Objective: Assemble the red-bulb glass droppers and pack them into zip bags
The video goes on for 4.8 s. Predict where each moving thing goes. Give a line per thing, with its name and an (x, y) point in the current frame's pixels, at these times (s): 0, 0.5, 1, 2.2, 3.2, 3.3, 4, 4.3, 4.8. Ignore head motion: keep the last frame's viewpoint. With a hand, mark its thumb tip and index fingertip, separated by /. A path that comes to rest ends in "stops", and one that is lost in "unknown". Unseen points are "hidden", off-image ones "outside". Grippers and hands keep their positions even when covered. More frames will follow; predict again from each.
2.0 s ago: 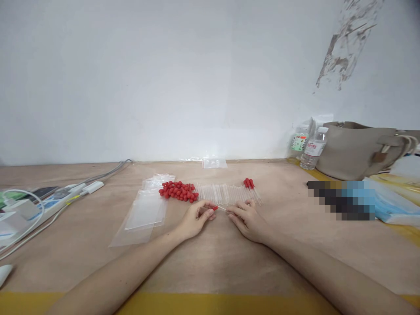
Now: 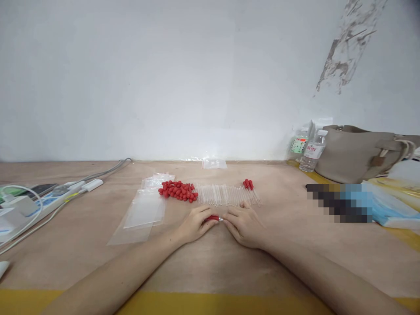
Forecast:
red rubber bulb: (213, 218) (248, 176) (255, 183) stops
clear glass dropper tube: (222, 220) (253, 186) (260, 192) hidden hidden hidden (261, 195) stops
clear glass dropper tube: hidden hidden hidden hidden (243, 195) (242, 194) (231, 201) (231, 204) (226, 207)
left hand: (217, 221)/(220, 217) (213, 219)/(217, 212) (213, 219)/(215, 218) (213, 219)/(215, 219) (198, 197)/(196, 198) (197, 194)/(195, 194) (197, 188)/(201, 184) (206, 222)/(212, 221) (210, 214)/(211, 214)
right hand: (226, 222)/(225, 225) (252, 185)/(254, 188) (257, 188)/(260, 191) (247, 192)/(247, 196) (243, 186)/(244, 191) (242, 188)/(242, 190) (235, 205)/(230, 203) (233, 207)/(231, 206) (229, 211)/(224, 209)

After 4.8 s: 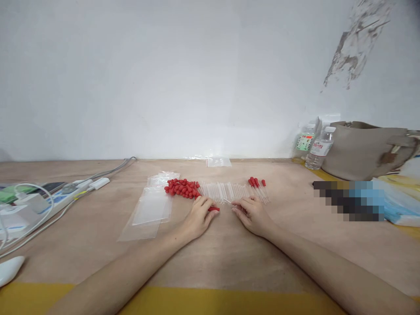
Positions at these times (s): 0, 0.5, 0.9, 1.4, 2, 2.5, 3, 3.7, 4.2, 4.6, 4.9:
red rubber bulb: (214, 208) (215, 206) (215, 210) (214, 215) (215, 213) (262, 180) (260, 184) stops
clear glass dropper tube: (232, 205) (227, 209) (226, 212) (225, 215) (224, 214) (269, 185) (264, 192) stops
clear glass dropper tube: hidden hidden hidden hidden hidden hidden hidden (250, 195) (229, 211) stops
left hand: (218, 211)/(218, 211) (216, 208)/(218, 209) (216, 210)/(218, 212) (219, 217)/(218, 218) (218, 217)/(218, 212) (214, 216)/(218, 208) (214, 217)/(217, 214) (213, 215)/(214, 215) (197, 179)/(194, 179) (201, 182)/(197, 175) unknown
right hand: (236, 208)/(231, 206) (233, 215)/(227, 212) (232, 214)/(225, 213) (230, 214)/(228, 218) (228, 212)/(229, 218) (268, 185)/(267, 183) (265, 188)/(264, 189) (252, 192)/(251, 195) (237, 210)/(238, 213) (237, 211)/(231, 207) (237, 211)/(233, 211)

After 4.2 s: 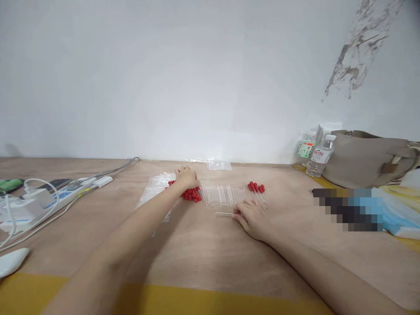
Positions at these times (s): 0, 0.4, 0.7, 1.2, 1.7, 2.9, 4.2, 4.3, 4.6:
red rubber bulb: hidden hidden hidden (206, 195) (208, 213) (209, 220) (259, 186) stops
clear glass dropper tube: (227, 214) (228, 213) (228, 212) (231, 206) (220, 214) (220, 221) hidden hidden hidden
right hand: (235, 214)/(236, 216) (235, 215)/(229, 210) (235, 215)/(231, 215) (239, 210)/(231, 207) (229, 216)/(222, 214) (224, 222)/(222, 227) (255, 192)/(257, 196) (249, 195)/(252, 200) (249, 197)/(251, 205)

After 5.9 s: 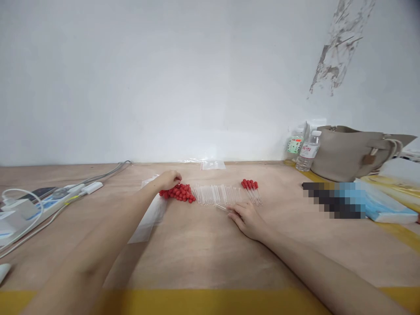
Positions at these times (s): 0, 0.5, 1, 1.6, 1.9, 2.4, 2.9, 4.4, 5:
red rubber bulb: (178, 182) (197, 192) (207, 213) (208, 216) (209, 218) (210, 219) (250, 174) (247, 181) (247, 181)
clear glass dropper tube: (226, 208) (229, 206) (224, 210) (221, 215) (220, 217) (219, 219) (256, 184) hidden hidden
left hand: (178, 182)/(182, 183) (191, 194)/(197, 191) (212, 218)/(211, 213) (213, 217)/(215, 218) (214, 220)/(215, 222) (213, 221)/(216, 220) (207, 220)/(210, 209) (188, 182)/(179, 183) (189, 178)/(185, 179)
right hand: (231, 214)/(226, 211) (234, 210)/(230, 209) (229, 213)/(222, 213) (227, 217)/(222, 218) (226, 217)/(223, 220) (222, 220)/(224, 225) (255, 183)/(254, 186) (242, 202)/(240, 199) (242, 204)/(239, 206)

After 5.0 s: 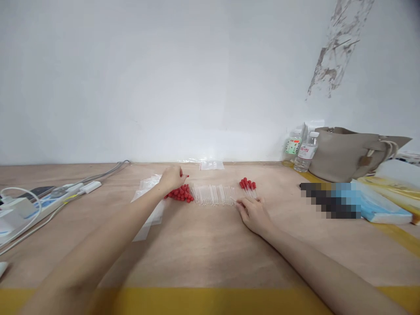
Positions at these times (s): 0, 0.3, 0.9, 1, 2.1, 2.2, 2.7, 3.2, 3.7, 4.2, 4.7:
red rubber bulb: (182, 175) (202, 218) (207, 209) (207, 208) (205, 215) (205, 215) (205, 218) (205, 215) (248, 175) (238, 183) (233, 185)
clear glass dropper tube: (236, 202) (230, 207) (219, 210) (220, 210) (215, 215) (215, 215) (215, 219) (237, 199) (253, 185) hidden hidden
left hand: (188, 177)/(183, 179) (204, 220)/(205, 220) (209, 212)/(210, 212) (209, 212)/(210, 211) (209, 216)/(211, 220) (209, 216)/(211, 220) (211, 221)/(211, 222) (209, 219)/(212, 216) (205, 219)/(209, 207) (205, 219)/(209, 213) (205, 219)/(209, 213)
right hand: (239, 204)/(237, 205) (234, 209)/(230, 210) (226, 215)/(219, 210) (226, 215)/(219, 211) (222, 214)/(214, 214) (223, 213)/(215, 214) (220, 218)/(219, 223) (216, 216)/(212, 223) (250, 184)/(253, 189) (241, 187)/(245, 193) (236, 188)/(241, 194)

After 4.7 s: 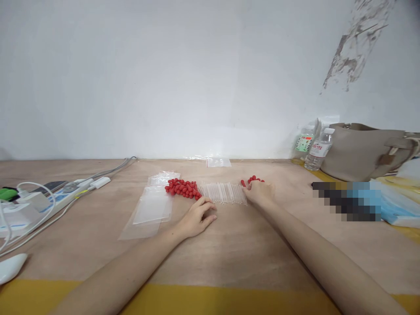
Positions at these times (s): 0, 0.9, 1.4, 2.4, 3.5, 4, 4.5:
red rubber bulb: hidden hidden (169, 180) (214, 210) (215, 216) (217, 219) (228, 194)
clear glass dropper tube: hidden (243, 196) (241, 200) (232, 205) (227, 217) (225, 221) (238, 199)
left hand: (215, 216)/(219, 211) (175, 180)/(177, 176) (175, 181)/(173, 180) (218, 213)/(219, 215) (221, 219)/(221, 220) (222, 222)/(223, 222) (217, 214)/(217, 197)
right hand: (244, 186)/(249, 192) (246, 192)/(245, 191) (244, 205)/(241, 201) (238, 209)/(230, 207) (233, 217)/(224, 216) (228, 218)/(229, 226) (243, 202)/(235, 199)

